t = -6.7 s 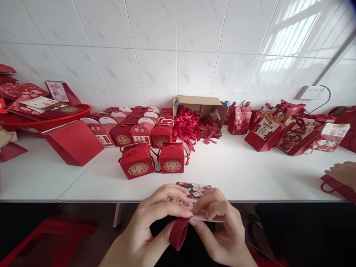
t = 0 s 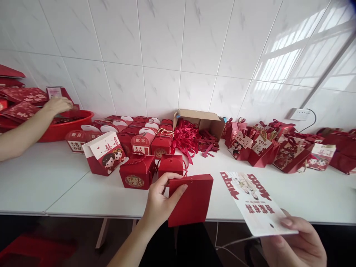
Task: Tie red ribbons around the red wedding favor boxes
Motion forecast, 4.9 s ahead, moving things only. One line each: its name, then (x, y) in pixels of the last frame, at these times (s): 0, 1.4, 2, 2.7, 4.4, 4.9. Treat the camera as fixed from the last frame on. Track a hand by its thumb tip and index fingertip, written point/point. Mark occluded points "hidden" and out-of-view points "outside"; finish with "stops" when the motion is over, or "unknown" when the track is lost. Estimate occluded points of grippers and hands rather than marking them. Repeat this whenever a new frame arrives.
white illustrated card tag: (256, 202) (189, 192) (189, 192) (190, 191) hidden hidden
right hand: (270, 231)/(279, 228) (196, 180)/(196, 182) (200, 180)/(196, 182) (205, 162)/(202, 163) (271, 187)/(260, 177) (327, 164)/(308, 172)

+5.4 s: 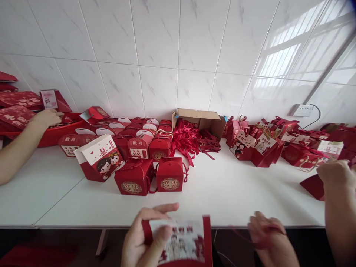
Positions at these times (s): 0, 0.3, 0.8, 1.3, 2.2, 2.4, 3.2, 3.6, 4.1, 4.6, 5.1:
plain red tapered favor box: (179, 246) (195, 209) (198, 213) (193, 221) (189, 234) (196, 236) (196, 230) (194, 230) (195, 227) (192, 223) (189, 225)
white illustrated card tag: (179, 241) (195, 199) (197, 199) (197, 210) (193, 240) (196, 248) (197, 243) (195, 245) (194, 238) (191, 231) (189, 231)
dark red ribbon strap: (257, 239) (239, 259) (199, 196) (194, 201) (167, 250) (173, 256) outside outside outside outside outside
left hand: (164, 213)/(162, 215) (186, 187)/(183, 184) (188, 189)/(186, 186) (186, 205)/(190, 199) (151, 237)/(139, 230) (167, 236)/(168, 230) (183, 260)/(194, 250) (179, 261)/(193, 257) outside/(195, 262) outside/(190, 227) (186, 262)/(193, 250)
right hand: (342, 152)/(339, 172) (286, 191)/(294, 209) (197, 194)/(198, 192) (198, 200)/(203, 184) (200, 259)/(213, 256) outside outside outside (199, 263)/(206, 266) (200, 256)/(208, 260) (197, 252)/(208, 254)

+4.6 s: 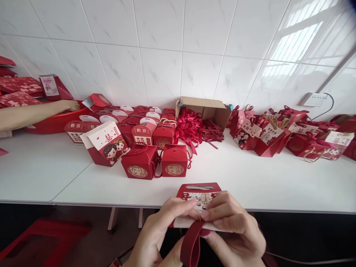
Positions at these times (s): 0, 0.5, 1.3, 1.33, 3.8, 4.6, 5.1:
plain red tapered favor box: (199, 200) (195, 203) (202, 207) (203, 207) (296, 145) stops
white illustrated card tag: (199, 206) (197, 208) (200, 203) (201, 202) (313, 134) stops
dark red ribbon strap: (191, 244) (191, 242) (201, 227) (202, 227) hidden hidden hidden
dark red ribbon strap: hidden hidden hidden hidden (215, 134) (220, 145) outside
left hand: (195, 238)/(197, 204) (193, 233)/(200, 223) (203, 220)/(208, 217) (203, 220)/(208, 217) (191, 205)/(197, 186) (194, 209)/(196, 188) (192, 221)/(203, 212)
right hand: (206, 229)/(214, 232) (202, 226)/(213, 227) (208, 214)/(222, 221) (209, 214)/(223, 221) (217, 136)/(218, 134) (232, 148)/(231, 147) (215, 230)/(210, 240)

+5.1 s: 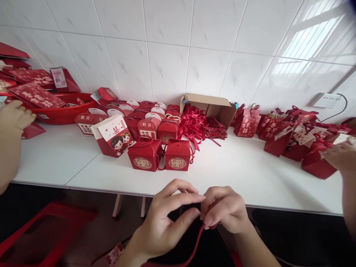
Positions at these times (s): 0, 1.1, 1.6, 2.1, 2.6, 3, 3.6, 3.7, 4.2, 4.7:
red and white favor box with cartoon couple: (113, 136) (116, 137) (116, 136) (145, 155) (189, 184) (190, 187) (189, 189) (189, 190) (187, 197) (190, 205)
dark red ribbon strap: (193, 251) (170, 239) (170, 220) (172, 217) (173, 214) (174, 207) (173, 209) (172, 209) (149, 206) (175, 202)
left hand: (192, 208)/(203, 200) (110, 140)/(94, 134) (107, 131)/(89, 124) unknown
right hand: (212, 217)/(208, 224) (204, 212)/(199, 215) (199, 213)/(195, 210) (232, 255)/(228, 260) (201, 187)/(196, 191) (199, 182)/(193, 184) (194, 181)/(189, 180) (194, 182)/(193, 176) (199, 201)/(206, 198) (195, 219)/(203, 215)

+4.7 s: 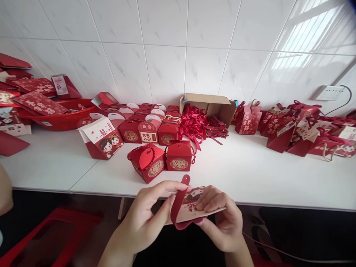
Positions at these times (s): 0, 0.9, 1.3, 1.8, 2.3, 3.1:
red and white favor box with cartoon couple: (194, 205) (196, 208) (194, 209) (193, 203) (192, 204) (193, 196)
dark red ribbon strap: (177, 203) (178, 220) (178, 227) (182, 231) (181, 232) (182, 214)
left hand: (175, 197)/(186, 189) (185, 207)/(190, 207) (183, 217)/(191, 216) (187, 223)/(194, 225) (188, 225)/(189, 224) (194, 208)/(191, 208)
right hand: (198, 220)/(207, 215) (197, 225)/(206, 218) (198, 227)/(207, 220) (199, 222)/(211, 224) (195, 220)/(208, 221) (198, 209)/(209, 209)

